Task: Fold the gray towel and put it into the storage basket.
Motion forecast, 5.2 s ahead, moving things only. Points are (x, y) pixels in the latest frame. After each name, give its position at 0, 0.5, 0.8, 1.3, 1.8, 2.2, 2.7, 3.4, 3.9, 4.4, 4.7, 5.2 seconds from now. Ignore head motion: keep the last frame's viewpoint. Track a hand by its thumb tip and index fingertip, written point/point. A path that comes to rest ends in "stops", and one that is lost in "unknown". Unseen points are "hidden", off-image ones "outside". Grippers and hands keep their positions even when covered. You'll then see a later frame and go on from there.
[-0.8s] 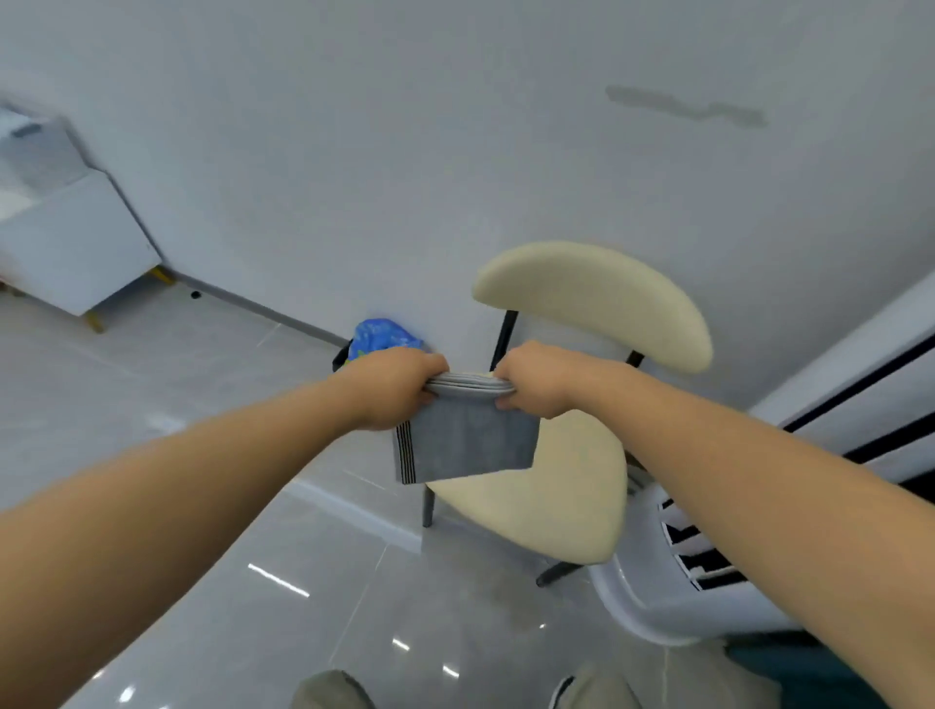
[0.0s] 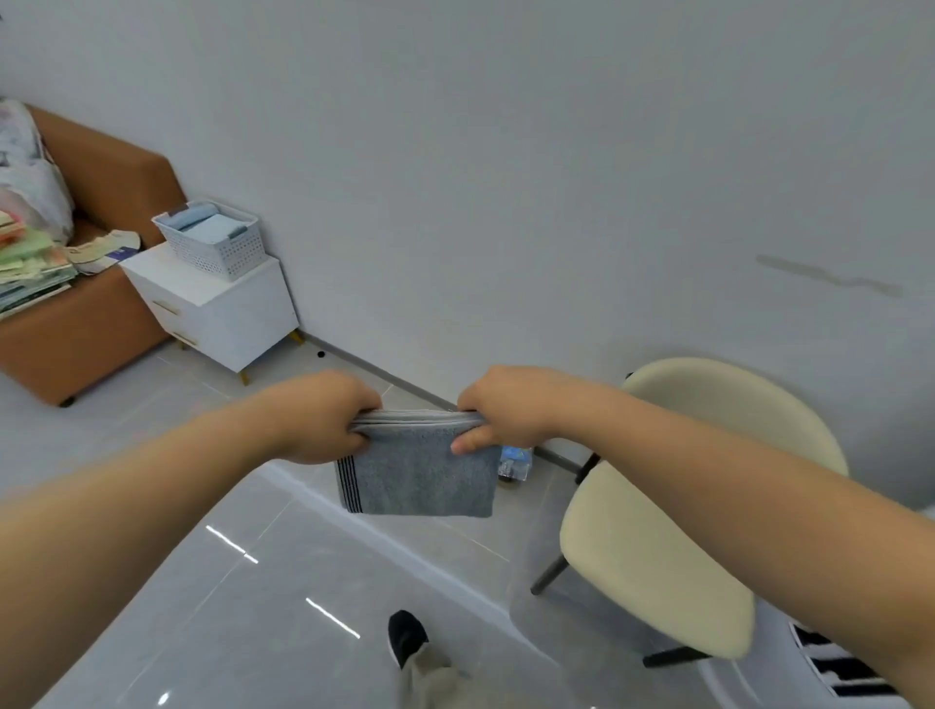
gray towel with black stripes: (418, 465) (287, 303) (200, 248) (103, 187) (133, 149) (138, 134) (145, 139) (197, 192) (211, 217) (215, 223) (220, 229) (212, 218)
left hand: (364, 439)/(362, 433) (255, 280)/(259, 285) (169, 222)/(186, 222) (80, 169)/(92, 169) (112, 139)/(113, 135) (121, 126)/(126, 123) (142, 118)/(144, 133) (178, 190)/(187, 193) (181, 219)/(196, 219) (190, 223)/(219, 215) (195, 230)/(222, 221) (183, 217)/(200, 205)
right hand: (450, 444)/(485, 424) (318, 281)/(350, 282) (223, 224)/(253, 230) (129, 170)/(150, 174) (158, 149)/(169, 149) (157, 129)/(168, 129) (161, 142)/(168, 142) (199, 197)/(198, 201) (206, 229)/(206, 233) (210, 235)/(233, 216) (213, 243)/(236, 225) (191, 218)/(210, 210)

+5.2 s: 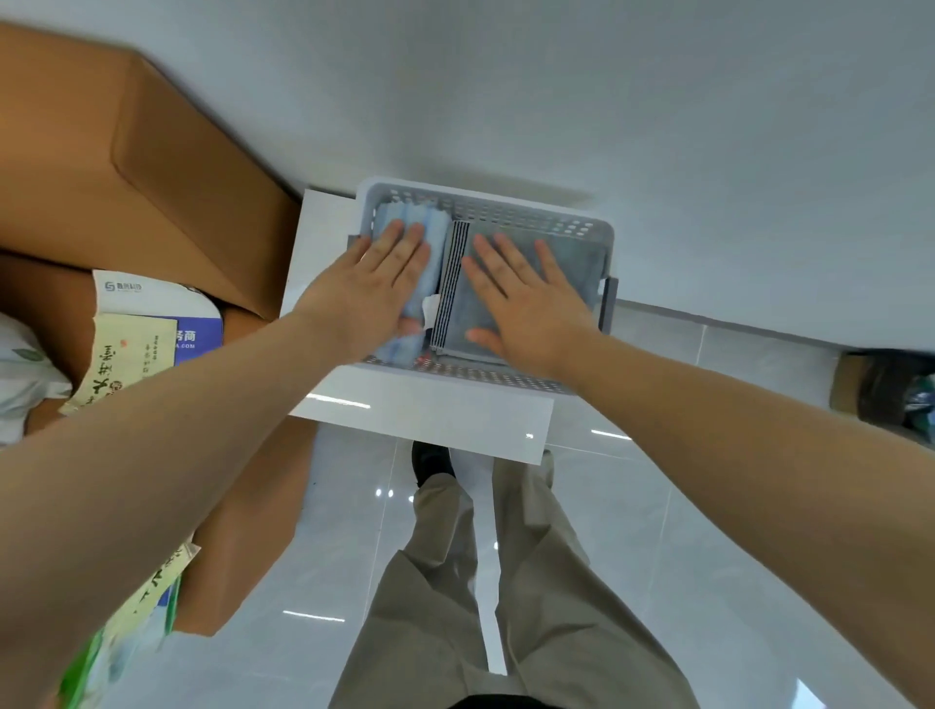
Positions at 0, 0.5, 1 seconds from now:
left hand: (422, 313)/(419, 234) (447, 337)/(431, 233) (447, 333)/(432, 227)
right hand: (466, 323)/(472, 248) (458, 336)/(460, 264) (454, 333)/(457, 262)

